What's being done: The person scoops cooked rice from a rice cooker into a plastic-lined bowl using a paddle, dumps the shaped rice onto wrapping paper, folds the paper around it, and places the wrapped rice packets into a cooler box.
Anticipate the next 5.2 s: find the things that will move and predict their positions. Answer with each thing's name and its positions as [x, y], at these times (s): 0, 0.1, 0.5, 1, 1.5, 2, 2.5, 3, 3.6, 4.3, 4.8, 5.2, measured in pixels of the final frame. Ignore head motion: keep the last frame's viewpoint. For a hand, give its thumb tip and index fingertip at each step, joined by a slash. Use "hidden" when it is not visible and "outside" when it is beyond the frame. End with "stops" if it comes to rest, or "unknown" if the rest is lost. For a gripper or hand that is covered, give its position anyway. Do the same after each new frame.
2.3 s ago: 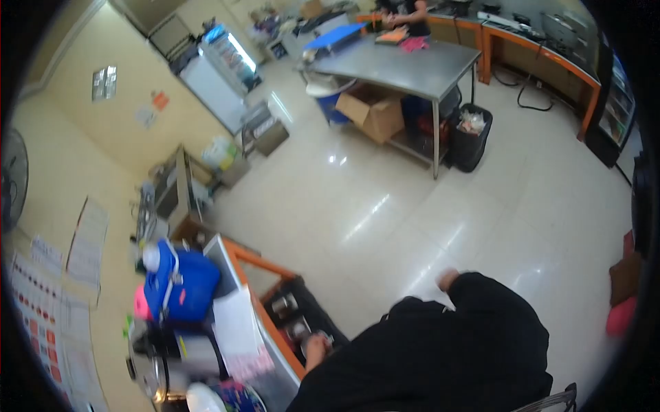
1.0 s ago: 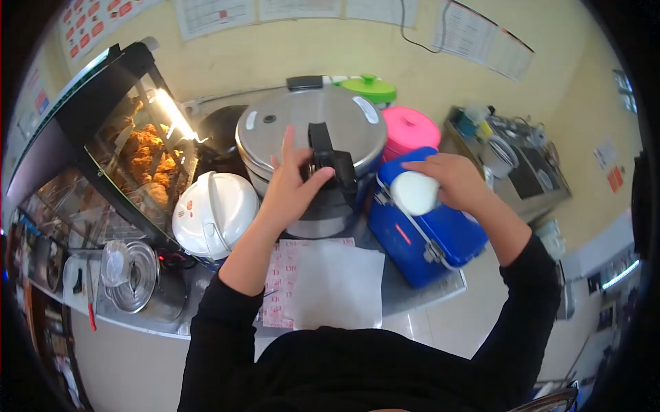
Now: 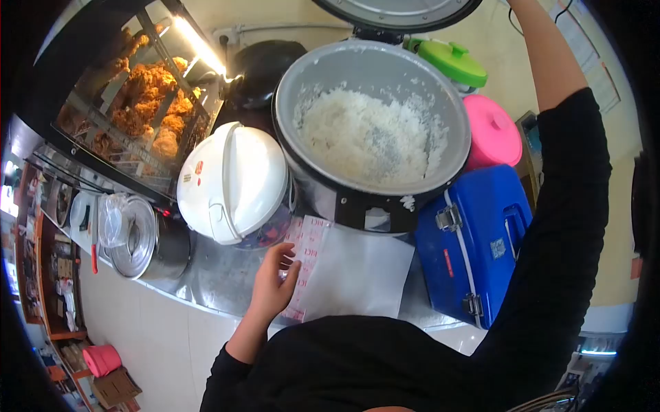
white rice paddle: [513, 227] [516, 221] [529, 188] [489, 251] [432, 242] [387, 146] [363, 95] [344, 100] [363, 102] [389, 60] [320, 114] [340, 96]
plastic-lined bowl: [112, 219] [112, 219] [112, 219] [112, 219] [112, 219] [112, 219] [97, 231] [135, 255] [156, 222] [285, 111] [304, 125] [208, 144]
white wrapping paper sheet (rice packet): [357, 274] [357, 274] [358, 282] [335, 279] [329, 285] [327, 274] stops

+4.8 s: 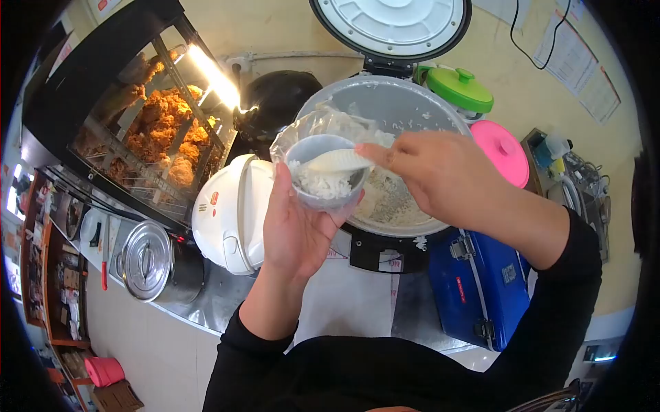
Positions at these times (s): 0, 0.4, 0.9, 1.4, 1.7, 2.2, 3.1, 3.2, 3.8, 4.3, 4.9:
white rice paddle: [340, 161] [353, 130] [345, 142] [350, 148] [365, 144] [368, 149] [330, 159] [331, 169] [412, 155] [405, 153] [428, 106]
plastic-lined bowl: [325, 171] [243, 172] [233, 168] [245, 167] [252, 171] [362, 159] [282, 143] [282, 144] [311, 161] [387, 165] [375, 147]
left hand: [271, 164]/[321, 145] [183, 220]/[207, 179] [169, 228]/[192, 192] [175, 227]/[199, 190] [195, 204]/[221, 172] [327, 147]/[357, 131] [196, 185]/[222, 151] [195, 186]/[222, 152] [257, 162]/[294, 141] [372, 144]/[381, 136] [343, 127]/[364, 118]
right hand: [410, 163]/[371, 142] [384, 131]/[364, 125] [361, 147]/[359, 149] [365, 158]/[371, 156] [381, 145]/[370, 148] [430, 174]/[394, 149] [352, 156]/[338, 164] [355, 160]/[343, 168] [429, 150]/[413, 148] [462, 208]/[430, 164] [468, 150]/[438, 120]

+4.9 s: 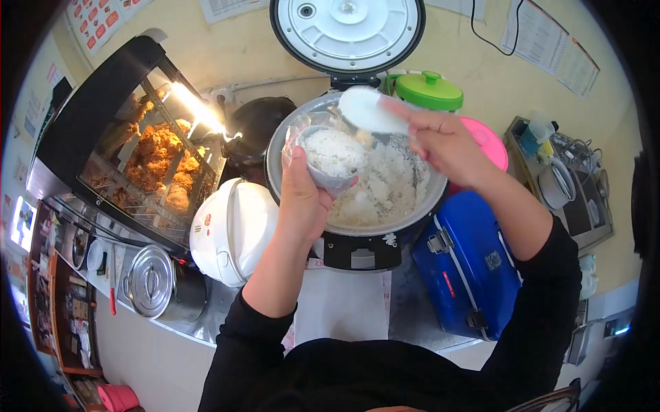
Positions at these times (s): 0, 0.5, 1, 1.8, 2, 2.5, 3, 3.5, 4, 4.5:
white rice paddle: [371, 111] [353, 120] [346, 135] [349, 181] [349, 190] stops
plastic-lined bowl: [330, 157] [319, 143] [328, 145] [264, 246] [249, 303] [309, 312] [334, 323] [320, 315] [246, 307] [246, 307]
white wrapping paper sheet (rice packet): [343, 306] [343, 306] [343, 306] [343, 306] [343, 306] [343, 306] [343, 306] [343, 306] [336, 309] [337, 294]
left hand: [294, 143]/[317, 132] [291, 128]/[310, 120] [290, 136]/[315, 119] [203, 247]/[259, 218] [199, 295]/[244, 270] [309, 315]/[310, 297] [331, 341]/[338, 326] [305, 323]/[298, 319] [269, 338]/[260, 331] [331, 340]/[343, 328]
right hand: [414, 143]/[381, 122] [396, 141]/[363, 132] [384, 154]/[352, 139] [368, 352]/[361, 350] [408, 383]/[409, 379] [387, 400]/[379, 401] [361, 364]/[359, 360] [350, 361]/[346, 355] [346, 342]/[347, 338] [362, 292]/[362, 286]

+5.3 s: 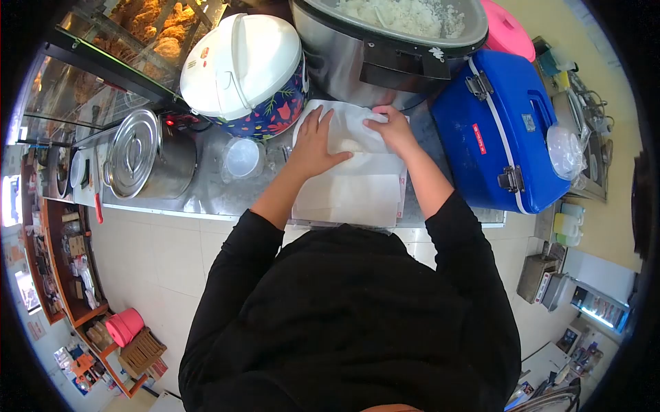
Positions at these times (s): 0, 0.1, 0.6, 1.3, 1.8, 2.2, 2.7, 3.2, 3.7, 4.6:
white wrapping paper sheet (rice packet): [351, 136] [351, 136] [346, 149] [347, 193] [348, 201] [347, 196] stops
left hand: [346, 154]/[331, 110] [346, 154]/[332, 105] [312, 177]/[311, 158] [303, 206]/[307, 195] [310, 190]/[315, 176] [312, 177]/[312, 162] [315, 185]/[318, 167] [315, 187]/[315, 166] [314, 187]/[314, 166] [314, 198]/[318, 181]
right hand: [368, 122]/[375, 112] [369, 127]/[375, 109] [382, 176]/[381, 160] [384, 188]/[382, 183] [382, 161]/[380, 156] [378, 166]/[382, 150] [353, 163]/[351, 161] [348, 171]/[348, 167] [351, 173]/[347, 174] [419, 184]/[418, 180]

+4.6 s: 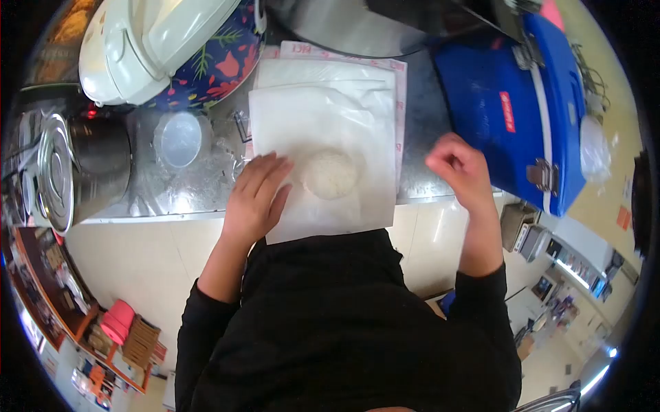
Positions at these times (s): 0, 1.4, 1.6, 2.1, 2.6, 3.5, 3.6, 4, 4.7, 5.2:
white wrapping paper sheet (rice packet): [327, 167] [324, 141] [327, 145] [319, 130] [335, 143] [326, 136] [326, 135] [326, 138] [389, 144] [575, 114]
left hand: [285, 187]/[289, 165] [280, 156]/[279, 158] [298, 180]/[301, 170] [326, 176]/[353, 158] [327, 156]/[330, 105] [286, 150]/[294, 131] [295, 137]/[298, 116] [295, 145]/[297, 140] [387, 110]/[402, 115] [607, 138]/[587, 79]
right hand: [431, 165]/[430, 160] [370, 156]/[371, 155] [364, 154]/[370, 152] [366, 98]/[364, 92] [383, 158]/[366, 153] [367, 154]/[367, 138] [361, 140]/[367, 122] [353, 154]/[354, 142] [423, 180]/[436, 132] [589, 252]/[606, 247]

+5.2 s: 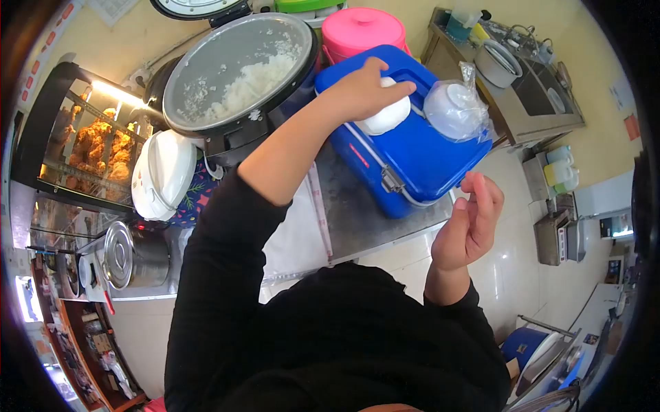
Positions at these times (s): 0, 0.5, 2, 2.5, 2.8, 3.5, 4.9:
white rice paddle: hidden hidden [230, 71] [226, 85] [222, 94] [222, 68] [167, 23]
plastic-lined bowl: [186, 241] hidden [200, 249] [183, 260] [165, 252] [138, 157] [167, 94]
left hand: [410, 91]/[379, 70] [174, 186]/[166, 176] [176, 243]/[198, 234] [158, 256]/[177, 238] [140, 245]/[163, 224] [110, 170]/[123, 154] [165, 106]/[176, 88]
right hand: [458, 200]/[467, 174] [478, 187]/[469, 171] [247, 53]/[242, 58] [231, 77]/[235, 78] [223, 91]/[224, 92] [229, 58]/[227, 65] [191, 9]/[184, 9]

